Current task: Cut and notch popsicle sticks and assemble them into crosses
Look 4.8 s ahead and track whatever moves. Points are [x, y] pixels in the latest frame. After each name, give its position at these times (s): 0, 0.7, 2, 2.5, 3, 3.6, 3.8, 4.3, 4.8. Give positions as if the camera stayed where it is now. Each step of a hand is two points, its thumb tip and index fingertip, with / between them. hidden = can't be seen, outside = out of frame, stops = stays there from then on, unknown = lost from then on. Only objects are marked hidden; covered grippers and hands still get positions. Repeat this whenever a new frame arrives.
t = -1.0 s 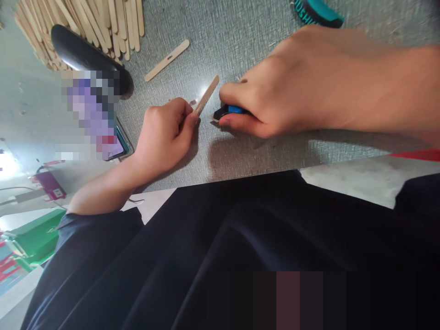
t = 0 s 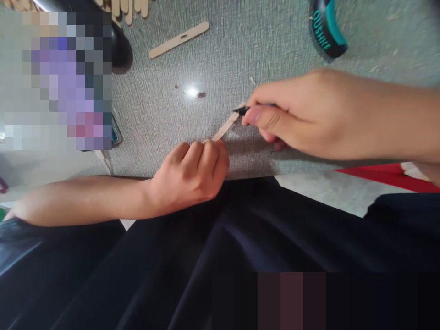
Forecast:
blue utility knife: [246, 111] [243, 128] hidden [242, 128] [246, 129] [239, 138] [239, 138] [243, 139] [239, 137]
left hand: [224, 167]/[221, 150] [216, 161]/[225, 151] [221, 160]/[226, 147] [220, 158]/[225, 149] [218, 158]/[225, 150] [219, 156]/[226, 149] [217, 164]/[231, 153] [222, 163]/[237, 155] [227, 169]/[221, 176]
right hand: [237, 116]/[261, 132] [240, 130]/[246, 139] unknown

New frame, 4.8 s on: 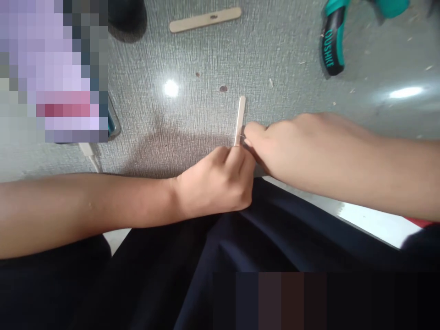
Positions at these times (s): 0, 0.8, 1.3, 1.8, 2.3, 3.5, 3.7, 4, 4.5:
wooden popsicle stick: [239, 125] [256, 81] [251, 88] [259, 99] [251, 73] [258, 82] [255, 84] [256, 85] [261, 82]
blue utility knife: [245, 138] [339, 145] [322, 156] [332, 160] [319, 161] [288, 155] [291, 155] [290, 156] [287, 155]
left hand: [242, 169]/[232, 176] [249, 113]/[231, 137] [236, 119]/[214, 141] [243, 124]/[216, 149] [252, 97]/[238, 128] [262, 108]/[238, 130] [255, 111]/[234, 134] [252, 112]/[231, 140] [270, 107]/[237, 135]
right hand: [263, 146]/[256, 150] [271, 115]/[286, 143] [263, 125]/[261, 147] [269, 156]/[278, 152] [299, 122]/[265, 156] [243, 110]/[253, 130] [245, 110]/[258, 133] [242, 112]/[261, 134] [244, 110]/[256, 134]

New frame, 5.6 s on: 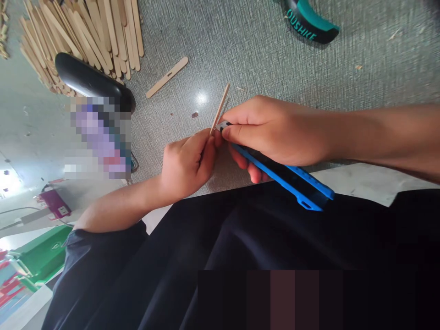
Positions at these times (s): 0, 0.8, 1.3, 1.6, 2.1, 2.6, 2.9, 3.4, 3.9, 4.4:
blue utility knife: [275, 169] [273, 159] [278, 151] [282, 152] [274, 152] [272, 155] [267, 161] [269, 164] [278, 154] [270, 152]
left hand: [215, 137]/[217, 153] [218, 135]/[217, 157] [228, 136]/[219, 155] [226, 135]/[218, 153] [223, 130]/[217, 151] [220, 132]/[222, 148] [217, 136]/[220, 150] [217, 141]/[220, 157] [227, 142]/[220, 160] [224, 134]/[223, 149]
right hand: [205, 138]/[228, 151] [208, 141]/[228, 154] [219, 133]/[232, 153] [218, 130]/[230, 150] [220, 127]/[227, 148] [218, 133]/[229, 149] [206, 136]/[233, 150] [212, 137]/[235, 155] [214, 127]/[228, 147] [220, 128]/[233, 152]

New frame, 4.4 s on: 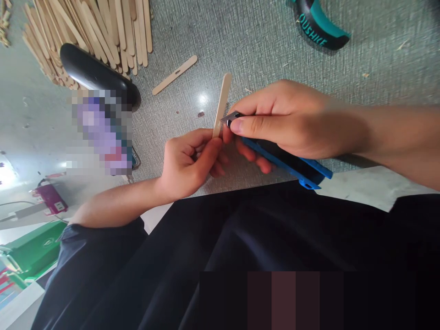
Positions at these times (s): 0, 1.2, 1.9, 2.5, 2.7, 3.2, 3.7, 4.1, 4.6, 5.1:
wooden popsicle stick: [221, 111] [229, 113] [228, 108] [223, 109] [226, 110] [224, 105] [223, 105] [227, 107] [229, 111] [238, 114]
blue utility knife: [277, 154] [297, 150] [292, 147] [287, 143] [287, 148] [283, 134] [278, 144] [281, 146] [281, 144] [283, 143]
left hand: [232, 134]/[228, 149] [241, 139]/[226, 155] [242, 133]/[226, 154] [236, 130]/[228, 150] [243, 135]/[228, 154] [228, 129]/[228, 146] [231, 130]/[229, 148] [235, 133]/[230, 148] [238, 133]/[227, 153] [251, 141]/[226, 160]
right hand: [227, 129]/[239, 152] [231, 133]/[238, 155] [230, 122]/[239, 150] [229, 116]/[237, 141] [229, 122]/[236, 146] [228, 101]/[236, 130] [228, 124]/[235, 144] [221, 132]/[236, 149] [225, 136]/[243, 149] [233, 141]/[237, 159]

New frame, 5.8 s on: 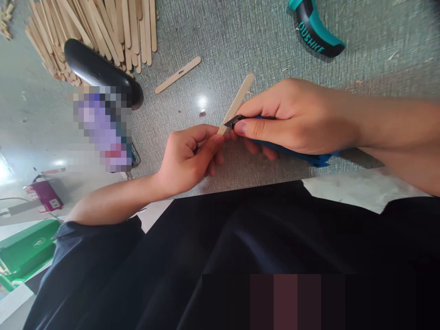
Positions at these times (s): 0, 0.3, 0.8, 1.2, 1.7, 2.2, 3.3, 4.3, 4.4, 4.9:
wooden popsicle stick: [234, 108] [234, 108] [230, 107] [230, 107] [223, 116] [224, 113] [220, 100] [176, 89] [176, 93] [174, 111]
blue utility knife: [278, 143] [279, 143] [274, 128] [275, 117] [285, 105] [283, 99] [267, 61] stops
teal and black pliers: [313, 23] [313, 23] [313, 23] [313, 23] [313, 23] [313, 23] outside [286, 27] [265, 48] [260, 82]
left hand: [247, 133]/[231, 151] [249, 139]/[230, 151] [231, 133]/[225, 141] [228, 132]/[222, 148] [209, 126]/[211, 151] [220, 119]/[205, 125] [208, 121]/[195, 120] [205, 113]/[199, 120] [211, 118]/[203, 120] [220, 142]/[210, 138]
right hand: [233, 128]/[241, 150] [232, 131]/[242, 152] [226, 117]/[245, 134] [233, 100]/[250, 111] [218, 107]/[251, 98] [217, 107]/[249, 98] [277, 22]/outside [273, 57]/[273, 32] [261, 73]/[259, 45] [255, 101]/[248, 72]

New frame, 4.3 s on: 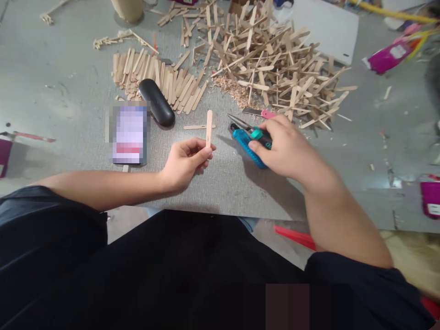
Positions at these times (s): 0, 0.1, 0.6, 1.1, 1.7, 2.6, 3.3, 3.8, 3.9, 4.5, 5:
wooden popsicle stick: [209, 132] [209, 133] [208, 141] [209, 148] [226, 164] [233, 155] [224, 166] [225, 169] [227, 172] [228, 150] [229, 161]
teal and black pliers: [257, 135] [248, 138] [244, 150] [246, 160] [259, 168] [260, 156] [255, 167] [258, 173] [258, 176] [258, 159] [256, 161]
left hand: [219, 150]/[212, 153] [224, 153]/[215, 154] [231, 164]/[219, 164] [230, 175]/[217, 172] [227, 146]/[208, 155] [236, 156]/[209, 162] [236, 161]/[207, 161] [232, 166]/[207, 168] [234, 167]/[208, 174] [227, 147]/[209, 161] [232, 161]/[210, 167]
right hand: [250, 143]/[252, 134] [244, 147]/[246, 135] [239, 158]/[241, 143] [236, 166]/[234, 159] [250, 172]/[245, 170] [256, 162]/[248, 150] [255, 175]/[236, 164] [257, 179]/[244, 176] [255, 181]/[245, 178] [259, 163]/[246, 156] [251, 165]/[240, 154]

